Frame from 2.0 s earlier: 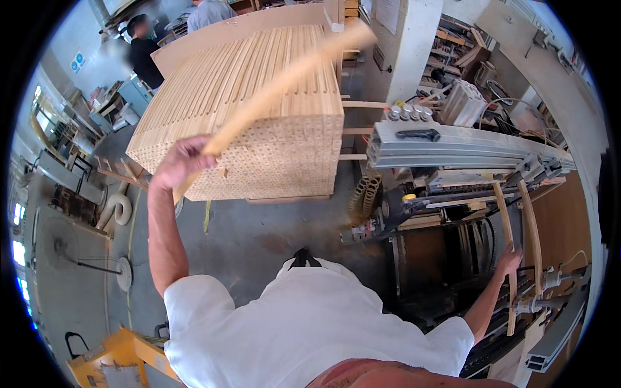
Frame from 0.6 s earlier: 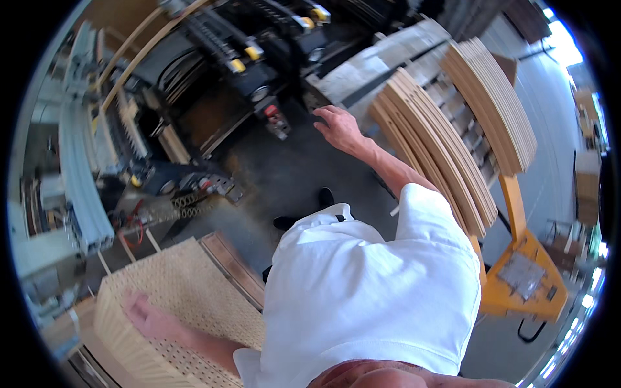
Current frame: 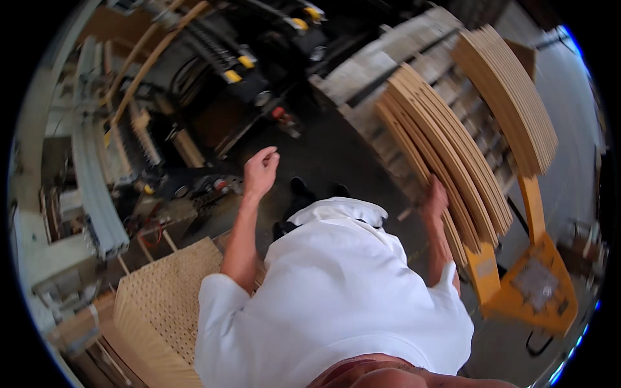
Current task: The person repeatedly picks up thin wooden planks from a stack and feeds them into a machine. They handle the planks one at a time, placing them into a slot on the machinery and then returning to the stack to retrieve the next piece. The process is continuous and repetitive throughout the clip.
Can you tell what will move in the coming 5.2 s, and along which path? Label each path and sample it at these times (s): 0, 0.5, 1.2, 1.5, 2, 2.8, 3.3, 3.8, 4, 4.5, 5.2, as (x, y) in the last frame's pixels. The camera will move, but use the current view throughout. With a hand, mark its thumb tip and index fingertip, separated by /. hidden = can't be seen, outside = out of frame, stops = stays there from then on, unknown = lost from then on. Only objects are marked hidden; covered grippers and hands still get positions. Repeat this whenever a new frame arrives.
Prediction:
curved wooden plank: (151, 58) (151, 58) (185, 126) (195, 156) (200, 183) (186, 251) outside (193, 371) (189, 366) hidden hidden
curved wooden plank: (425, 177) (362, 114) (167, 61) (152, 70) (146, 68) (146, 68) (138, 75) stops
left hand: (276, 155)/(274, 149) (168, 85)/(157, 80) (195, 114)/(190, 107) (199, 147)/(194, 141) (206, 189)/(199, 188) (195, 257)/(187, 260) outside/(205, 386) (178, 373)/(188, 377) (173, 368)/(183, 369) (153, 309)/(149, 302) (267, 147)/(266, 142)
right hand: (429, 187)/(432, 175) (383, 139)/(384, 123) (186, 57)/(177, 55) (158, 72)/(153, 73) (150, 70)/(151, 67) (149, 68)/(148, 62) (129, 122)/(127, 117) (190, 163)/(187, 157) (207, 152)/(205, 146) (278, 143)/(272, 132) (447, 175)/(452, 165)

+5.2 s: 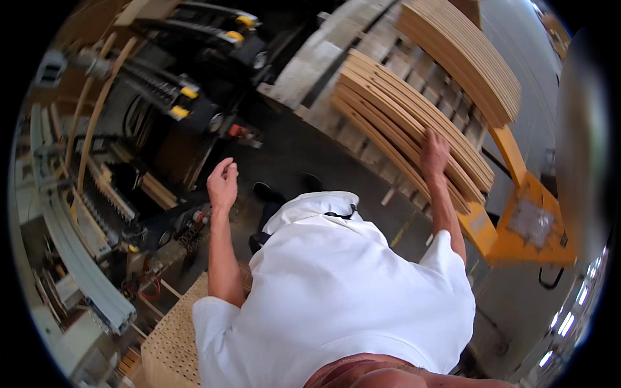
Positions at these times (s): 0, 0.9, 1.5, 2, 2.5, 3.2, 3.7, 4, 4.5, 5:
curved wooden plank: (96, 112) (105, 124) (148, 204) (157, 231) (152, 264) outside outside hidden hidden hidden
curved wooden plank: (419, 134) (207, 73) (123, 106) (113, 106) (112, 101) (107, 94) stops
left hand: (234, 165)/(232, 159) (114, 123)/(108, 119) (173, 206)/(164, 199) (184, 233)/(177, 235) (177, 256)/(168, 257) outside outside outside (215, 241)/(209, 232) (241, 185)/(238, 179)
right hand: (425, 140)/(427, 130) (196, 79)/(184, 71) (109, 120)/(105, 122) (101, 117)/(101, 114) (102, 114)/(101, 109) (100, 183)/(98, 177) (165, 205)/(161, 198) (204, 194)/(202, 186) (387, 148)/(389, 135) (432, 164)/(435, 156)

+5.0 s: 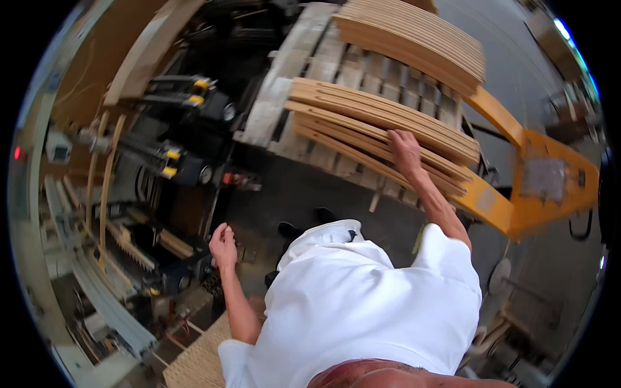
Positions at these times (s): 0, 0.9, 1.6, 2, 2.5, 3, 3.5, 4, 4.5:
curved wooden plank: (106, 184) (120, 173) (189, 242) (198, 253) (220, 266) (220, 291) outside outside outside
curved wooden plank: (384, 136) (166, 155) (113, 186) (108, 180) (107, 182) (109, 179) (101, 197) stops
left hand: (226, 228)/(224, 224) (117, 184)/(107, 180) (170, 243)/(164, 239) (183, 259)/(179, 261) (208, 264)/(204, 268) (213, 296)/(208, 301) outside outside outside
right hand: (392, 142)/(391, 133) (191, 156)/(181, 149) (116, 182)/(113, 183) (110, 174)/(109, 175) (109, 178)/(109, 178) (110, 176)/(109, 176) (108, 222)/(104, 220) (209, 279)/(203, 280) (231, 245)/(227, 241)

